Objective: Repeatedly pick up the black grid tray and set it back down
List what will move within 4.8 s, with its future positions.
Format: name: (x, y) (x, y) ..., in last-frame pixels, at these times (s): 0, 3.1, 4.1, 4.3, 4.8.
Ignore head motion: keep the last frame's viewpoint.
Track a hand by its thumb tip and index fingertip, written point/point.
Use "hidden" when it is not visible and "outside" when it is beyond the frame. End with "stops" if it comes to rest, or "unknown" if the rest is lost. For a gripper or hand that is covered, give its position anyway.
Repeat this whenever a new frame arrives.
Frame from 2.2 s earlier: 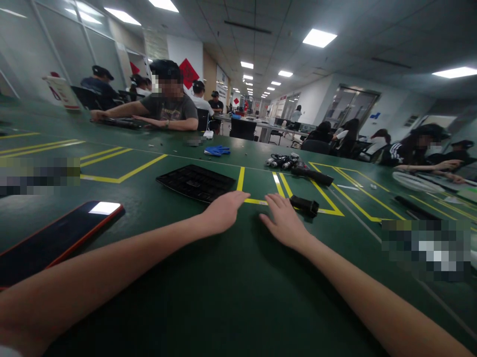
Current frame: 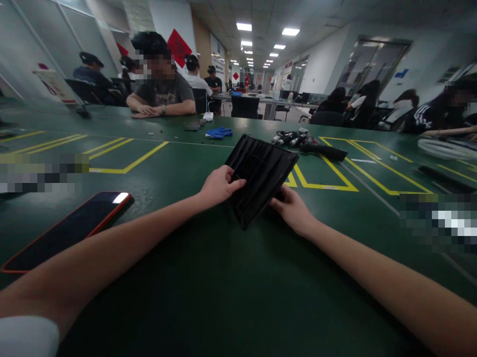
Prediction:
black grid tray: (259, 177) (253, 175) (182, 167) stops
small black plastic stand post: (279, 196) (277, 194) (301, 181) stops
left hand: (243, 180)/(233, 177) (232, 183)/(225, 178) (248, 206)/(255, 197) (256, 228)/(264, 225) (241, 200)/(237, 202)
right hand: (266, 198)/(265, 183) (271, 198)/(270, 185) (264, 204)/(259, 191) (290, 184)/(289, 172) (302, 183)/(302, 176)

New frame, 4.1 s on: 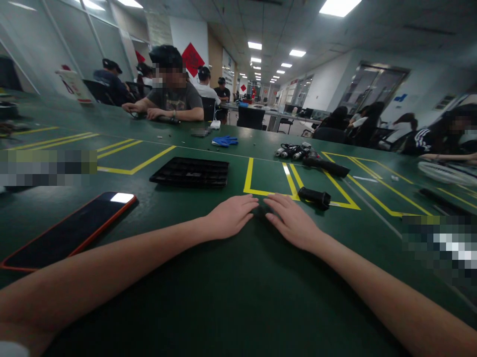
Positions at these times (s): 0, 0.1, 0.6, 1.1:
black grid tray: (192, 173) (192, 173) (192, 173) (202, 171)
left hand: (252, 216)/(260, 208) (260, 239)/(268, 237) (246, 209)/(242, 212) (208, 166)/(195, 171)
right hand: (269, 216)/(264, 202) (295, 197)/(294, 185) (306, 197)/(306, 189) (305, 196)/(305, 189)

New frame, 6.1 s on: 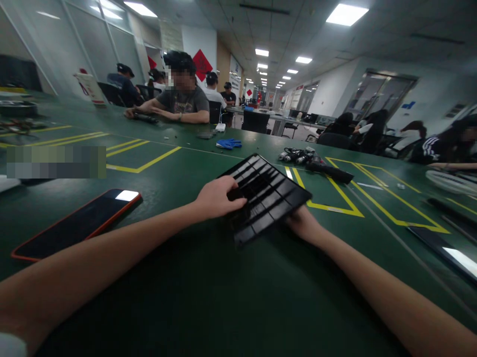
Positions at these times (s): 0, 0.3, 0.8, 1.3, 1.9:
black grid tray: (263, 195) (213, 166) (208, 169) stops
left hand: (243, 199)/(234, 192) (215, 170)/(202, 170) (230, 183)/(239, 177) (257, 216)/(262, 208) (253, 213)/(248, 208)

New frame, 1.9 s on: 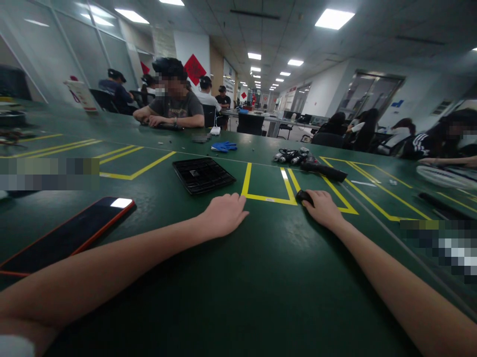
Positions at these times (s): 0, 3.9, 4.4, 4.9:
black grid tray: (203, 176) (277, 214) (266, 199) (258, 187)
left hand: (249, 216)/(244, 211) (256, 206)/(248, 213) (250, 198)/(246, 200) (245, 195)/(240, 186)

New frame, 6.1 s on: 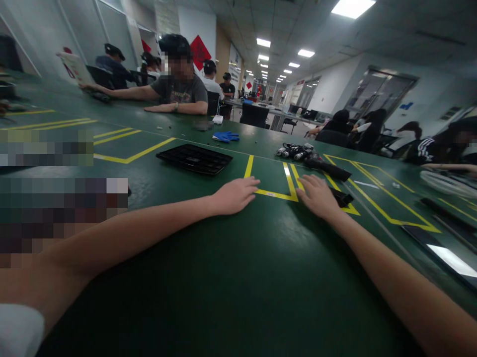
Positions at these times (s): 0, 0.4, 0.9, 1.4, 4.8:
small black plastic stand post: (340, 198) (331, 194) (330, 194) (330, 195) hidden
left hand: (255, 198)/(259, 192) (257, 200)/(257, 199) (232, 167)/(232, 169) (203, 163)/(192, 161) (252, 187)/(252, 187)
right hand: (299, 190)/(299, 181) (328, 195)/(333, 188) stops

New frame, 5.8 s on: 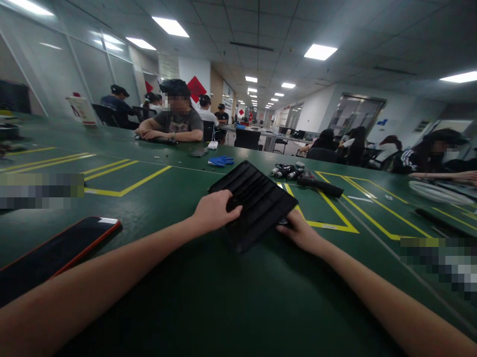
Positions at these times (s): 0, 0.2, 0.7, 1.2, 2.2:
black grid tray: (253, 203) (209, 183) (183, 186) stops
small black plastic stand post: (284, 222) (311, 205) (314, 210) (323, 215) (315, 211)
left hand: (240, 207)/(231, 201) (211, 186)/(196, 189) (202, 182)/(203, 182) (246, 218)/(253, 213) (218, 181)/(219, 185)
right hand: (279, 225)/(274, 208) (309, 207)/(311, 192) (308, 206)/(313, 194) (266, 235)/(261, 219) (314, 213)/(315, 206)

